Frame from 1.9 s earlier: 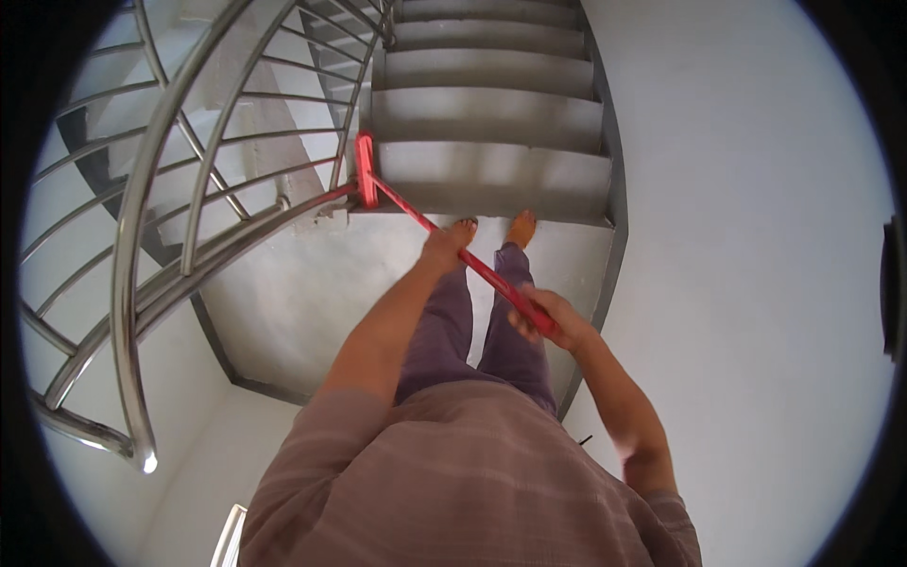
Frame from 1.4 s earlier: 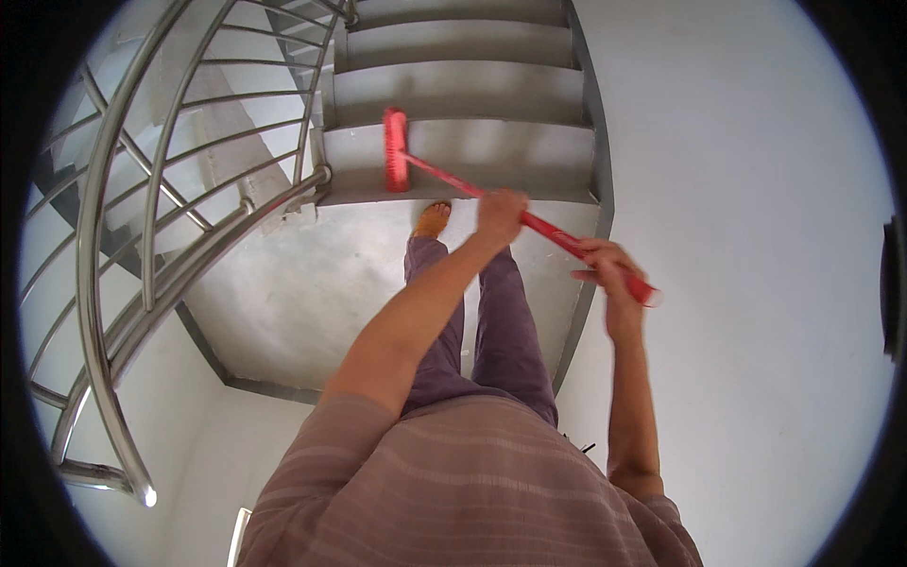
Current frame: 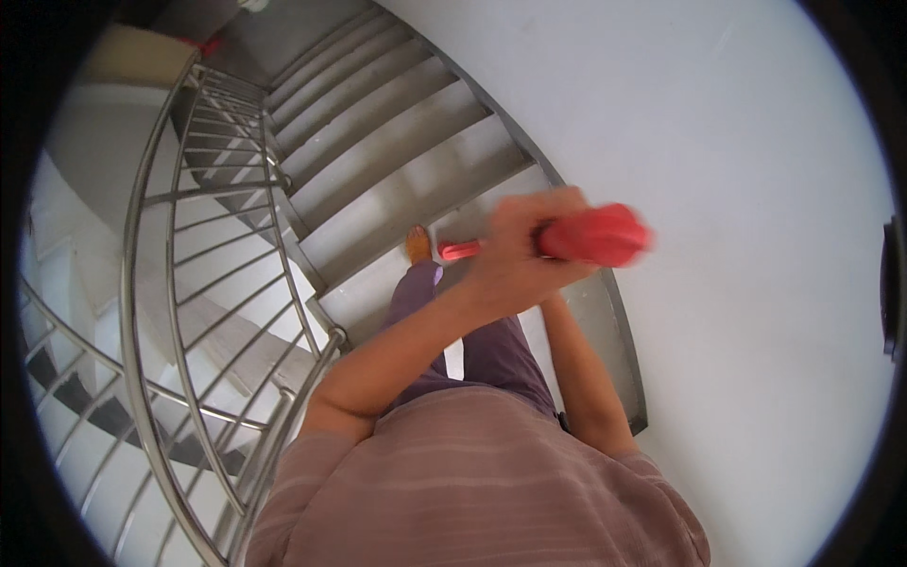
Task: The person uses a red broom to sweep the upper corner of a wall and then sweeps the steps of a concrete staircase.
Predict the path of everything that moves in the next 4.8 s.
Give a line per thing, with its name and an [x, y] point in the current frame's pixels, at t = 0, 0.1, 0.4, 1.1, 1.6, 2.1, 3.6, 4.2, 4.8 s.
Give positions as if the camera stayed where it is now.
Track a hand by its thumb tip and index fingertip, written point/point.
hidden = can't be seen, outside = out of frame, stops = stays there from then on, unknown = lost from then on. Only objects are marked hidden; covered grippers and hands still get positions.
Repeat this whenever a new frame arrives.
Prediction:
red broom: [527, 241] [461, 232] [508, 197] [546, 212] [537, 206] [534, 221] [428, 309] [389, 300] [400, 275]
left hand: [625, 263]/[602, 247] [566, 263]/[529, 255] [559, 155]/[518, 168] [626, 176]/[597, 192] [609, 173]/[583, 183] [586, 216]/[565, 228] [462, 309]/[449, 317] [414, 275]/[410, 290] [415, 251]/[415, 266]
right hand: [536, 243]/[546, 228] [490, 246]/[505, 234] [505, 220]/[513, 224] [531, 223]/[535, 220] [516, 211]/[517, 206] [519, 224]/[520, 220] outside outside outside

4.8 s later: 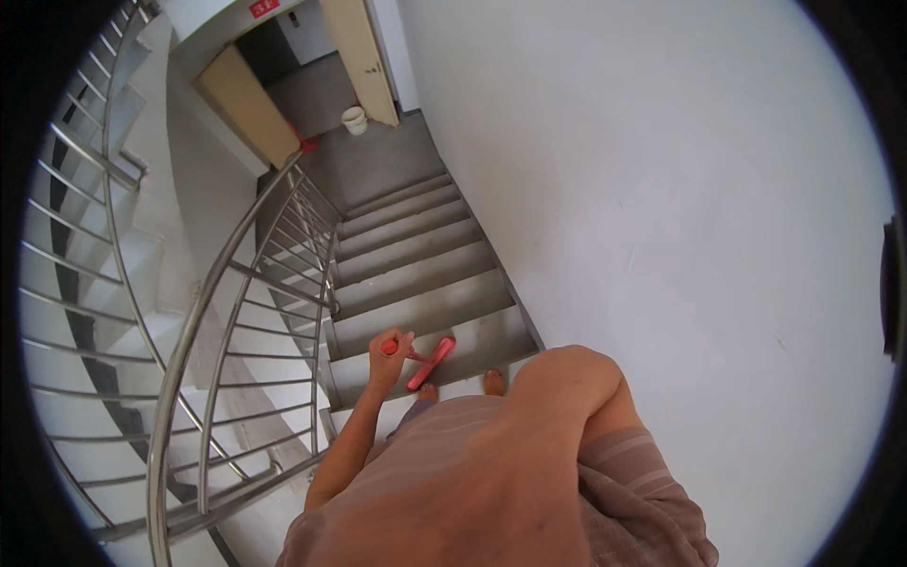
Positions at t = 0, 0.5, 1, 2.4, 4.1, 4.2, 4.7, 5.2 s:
red broom: [408, 353] [408, 390] [393, 412] [416, 375] [535, 347] [543, 345] [501, 311] [516, 351]
left hand: [427, 338]/[422, 352] [440, 375]/[437, 374] [454, 393]/[445, 394] [501, 358]/[488, 366] [587, 349]/[575, 354] [596, 353]/[581, 358] [530, 339]/[523, 337] [576, 366]/[557, 356]
right hand: outside [396, 417]/[365, 387] [390, 455]/[401, 451] [441, 389]/[465, 402] [593, 338]/[601, 348] [604, 349]/[614, 360] [492, 366]/[514, 352] [495, 355]/[492, 358]

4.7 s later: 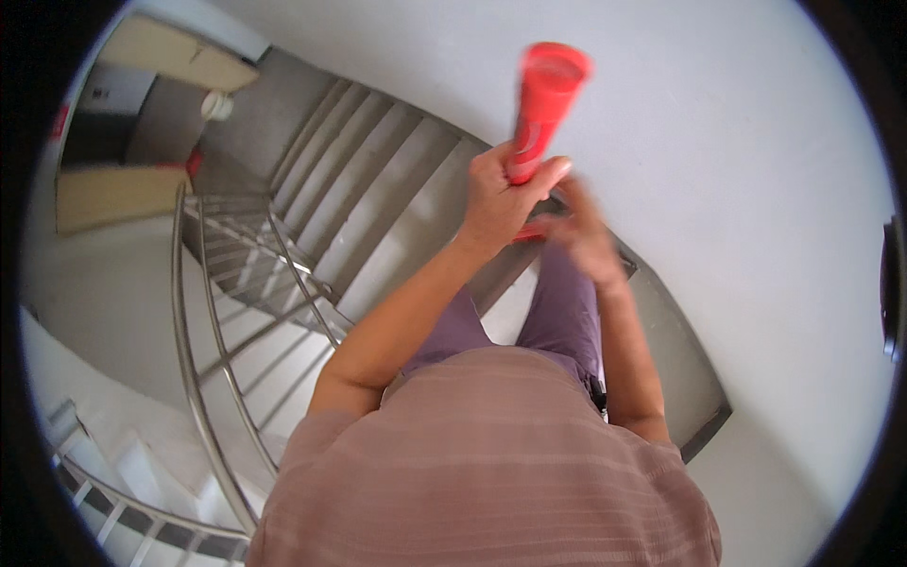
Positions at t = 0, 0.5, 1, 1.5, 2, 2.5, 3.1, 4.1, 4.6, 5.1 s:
red broom: [524, 163] [561, 204] [604, 174] [593, 170] [593, 185] [576, 192] [528, 198] [523, 200] [520, 210] [552, 184]
left hand: [593, 178]/[576, 182] [692, 188]/[668, 186] [721, 162]/[696, 165] [688, 123]/[663, 137] [691, 135]/[667, 150] [660, 135]/[629, 144] [571, 115]/[541, 150] [573, 148]/[547, 176] [575, 133]/[547, 168] [650, 136]/[627, 155]
right hand: [546, 241]/[557, 206] [523, 221]/[521, 226] [564, 191]/[560, 192] [557, 192]/[558, 196] [558, 205]/[558, 207] [546, 206]/[544, 208] [499, 207]/[501, 207] [505, 214]/[508, 212] [487, 218]/[493, 225] [525, 205]/[526, 204]

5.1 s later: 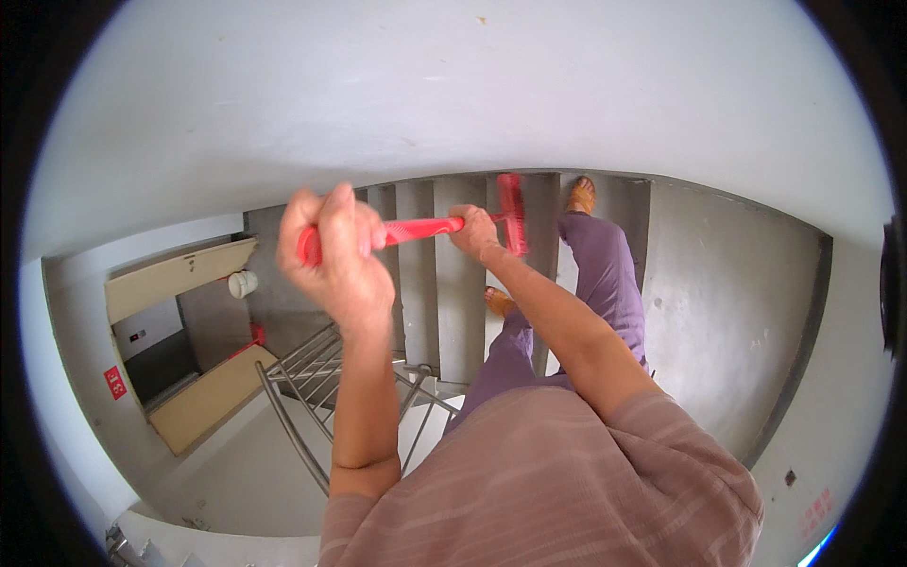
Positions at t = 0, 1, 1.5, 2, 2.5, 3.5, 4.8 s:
red broom: [437, 227] [401, 279] [429, 268] [314, 375] [431, 335] [468, 368] [475, 319]
left hand: [365, 195]/[357, 246] [308, 314]/[310, 359] [383, 292]/[375, 335] [284, 436]/[283, 462] [462, 317]/[454, 322] [499, 331]/[491, 334] [511, 256]/[502, 260]
right hand: [471, 228]/[472, 225] [434, 263]/[447, 262] [465, 257]/[475, 255] [424, 317]/[415, 297] [476, 334]/[462, 310] [515, 337]/[495, 332] [487, 248]/[471, 264]

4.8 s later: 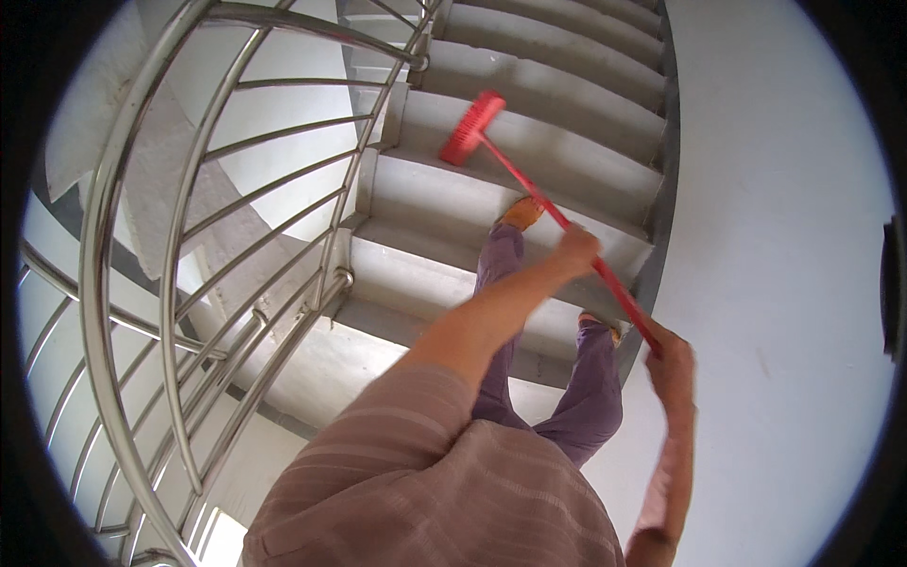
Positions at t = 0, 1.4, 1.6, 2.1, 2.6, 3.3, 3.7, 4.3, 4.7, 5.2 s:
red broom: [560, 218] [689, 244] [665, 236] [677, 244] [728, 270] [713, 218] [774, 236] [737, 164] [735, 182] [776, 202]
left hand: [610, 269]/[608, 257] [712, 319]/[712, 297] [694, 316]/[694, 299] [697, 295]/[698, 293] [747, 374]/[748, 356] [778, 307]/[767, 311] [831, 410]/[838, 384] [830, 291]/[831, 253] [820, 289]/[821, 252] [848, 300]/[848, 275]
right hand: [675, 357]/[663, 318] [773, 412]/[772, 359] [755, 426]/[759, 373] [764, 387]/[759, 344] [777, 433]/[792, 392] [655, 209]/[673, 193] [692, 172]/[697, 179] [663, 137]/[660, 145] [665, 152]/[664, 154] [714, 168]/[710, 170]

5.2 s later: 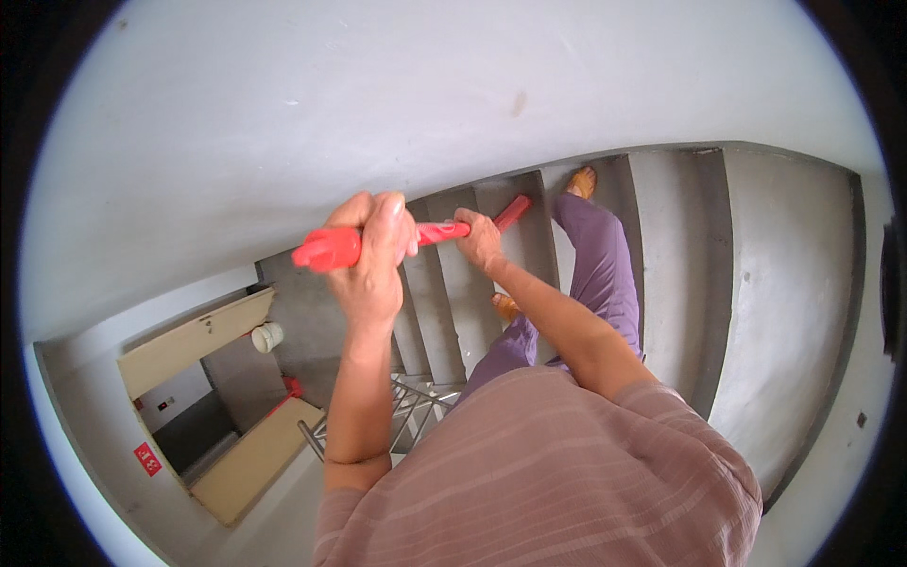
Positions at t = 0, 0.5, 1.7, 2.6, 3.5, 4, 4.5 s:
red broom: [442, 231] [451, 208] [438, 224] [399, 281] [390, 287] [425, 280] [384, 307]
left hand: [406, 201]/[397, 254] [411, 176]/[395, 215] [334, 219]/[333, 255] [302, 326]/[314, 353] [315, 331]/[324, 357] [330, 300]/[328, 329] [356, 357]/[355, 383]
right hand: [470, 231]/[476, 231] [479, 210]/[486, 213] [471, 220]/[480, 225] [432, 265]/[437, 263] [423, 274]/[428, 272] [472, 272]/[475, 267] [408, 289]/[415, 286]

